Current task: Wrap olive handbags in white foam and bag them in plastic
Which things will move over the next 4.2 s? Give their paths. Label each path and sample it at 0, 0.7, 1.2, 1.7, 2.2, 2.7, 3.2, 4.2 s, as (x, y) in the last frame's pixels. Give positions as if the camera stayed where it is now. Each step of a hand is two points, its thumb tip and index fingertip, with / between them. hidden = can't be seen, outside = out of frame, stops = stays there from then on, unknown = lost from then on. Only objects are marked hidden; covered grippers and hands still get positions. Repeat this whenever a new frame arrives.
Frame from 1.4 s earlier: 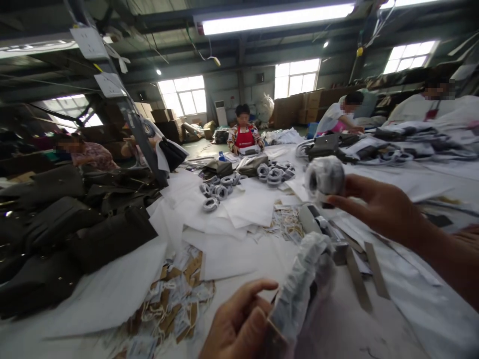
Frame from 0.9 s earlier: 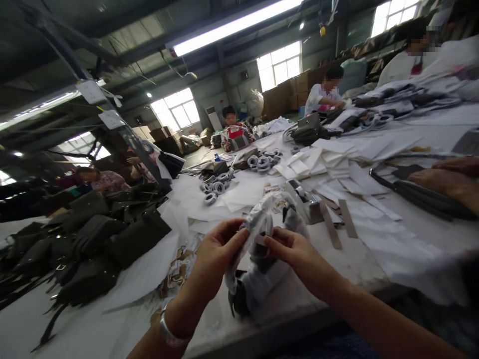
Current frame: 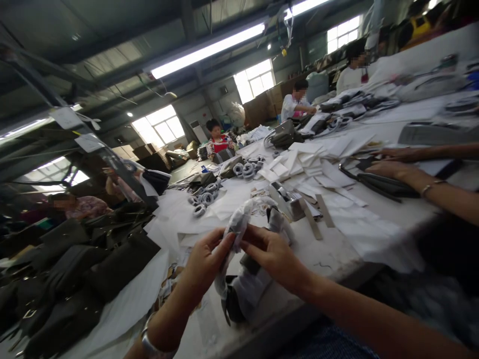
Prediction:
foam-wrapped olive handbag: (252, 269) (257, 260) (258, 259) (256, 259) (252, 264) (252, 271) (250, 274) (243, 270)
brown cardboard strip: (311, 219) (312, 218) (315, 218) (317, 219) (261, 236) (253, 242) (238, 237) (240, 247)
left hand: (237, 236)/(241, 232) (230, 228)/(233, 229) (231, 227)/(235, 228) (232, 227)/(236, 228) (233, 228)/(239, 232) (230, 232)/(231, 228) (237, 239)/(239, 229) (232, 237)/(221, 222)
right hand: (238, 245)/(229, 228) (311, 223)/(315, 224) (319, 218)/(316, 221) (325, 214)/(321, 214) (275, 245)/(274, 248) (252, 238)/(247, 241) (245, 243)/(235, 239) (246, 246)/(238, 235)

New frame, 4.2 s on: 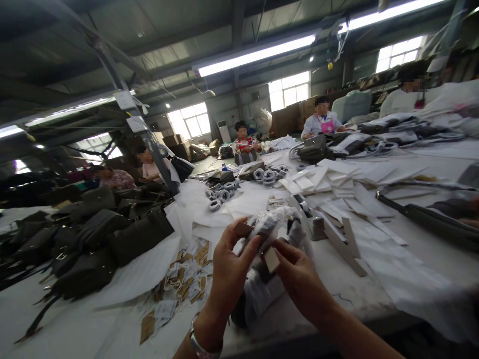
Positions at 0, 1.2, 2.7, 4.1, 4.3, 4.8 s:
foam-wrapped olive handbag: (263, 273) (276, 252) (272, 258) (269, 267) (270, 262) (273, 262)
brown cardboard strip: (263, 249) (266, 248) (253, 244) (259, 244) (262, 246) (266, 250)
left hand: (258, 237)/(246, 220) (264, 259)/(257, 233) (253, 242)/(245, 232) (260, 253)/(255, 238) (261, 252)/(254, 238) (261, 256)/(256, 241)
right hand: (271, 250)/(262, 237) (269, 247)/(266, 252) (318, 223)/(320, 230) (265, 251)/(272, 265) (271, 253)/(271, 264) (274, 254)/(265, 243)

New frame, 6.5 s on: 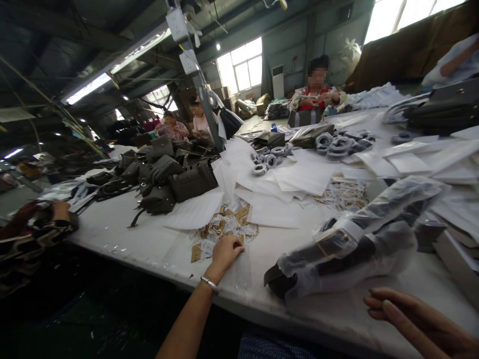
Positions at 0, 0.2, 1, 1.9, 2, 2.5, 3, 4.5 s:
foam-wrapped olive handbag: (352, 249) (352, 249) (352, 249) (352, 249) (352, 249) (352, 249) (352, 249) (350, 260)
hang tag with string: hidden (238, 237) (238, 244) (257, 279) (264, 282) (318, 350) outside (328, 321)
left hand: (246, 247)/(240, 247) (241, 231)/(236, 236) (248, 225)/(245, 227) (233, 232)/(231, 233) (239, 234)/(239, 236) (294, 239)/(296, 243) (305, 252)/(302, 234) (312, 271)/(311, 261)

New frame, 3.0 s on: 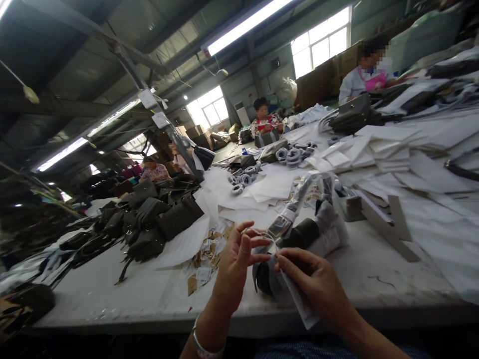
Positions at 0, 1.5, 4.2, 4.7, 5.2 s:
foam-wrapped olive handbag: (303, 237) (303, 239) (303, 235) (324, 209) (345, 182)
brown cardboard strip: (288, 214) (285, 215) (273, 220) hidden hidden
hang tag with string: (299, 299) (289, 286) hidden hidden hidden
left hand: (248, 234)/(253, 226) (270, 252)/(273, 247) unknown
right hand: (278, 260)/(274, 258) (273, 248)/(274, 245) (276, 244)/(257, 237) unknown

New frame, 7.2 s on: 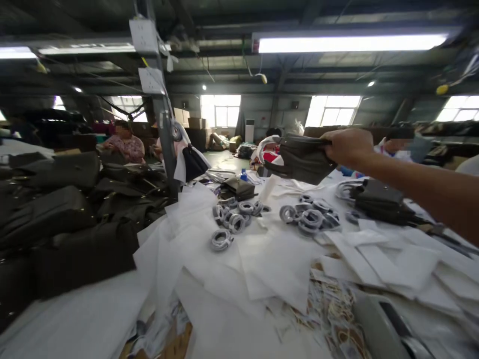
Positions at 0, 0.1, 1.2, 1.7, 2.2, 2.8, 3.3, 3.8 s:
olive handbag with gold clasp: (301, 160) (322, 166) hidden hidden hidden hidden hidden hidden
right hand: (321, 146)/(326, 145) (342, 156)/(346, 149) unknown

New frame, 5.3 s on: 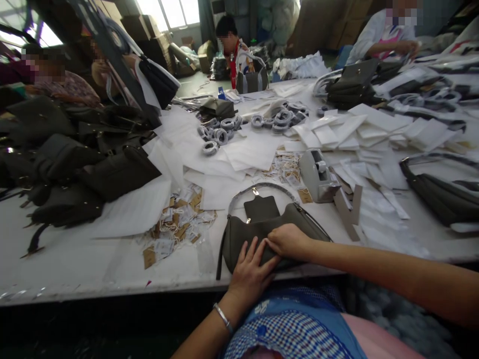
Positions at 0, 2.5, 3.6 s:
white foam sheet: (252, 153) (277, 225) (266, 235)
left hand: (274, 274)/(281, 256) (273, 271)/(280, 255) (269, 278)/(273, 264)
right hand: (267, 241)/(274, 245) (278, 251)/(260, 228) (275, 269)/(254, 245)

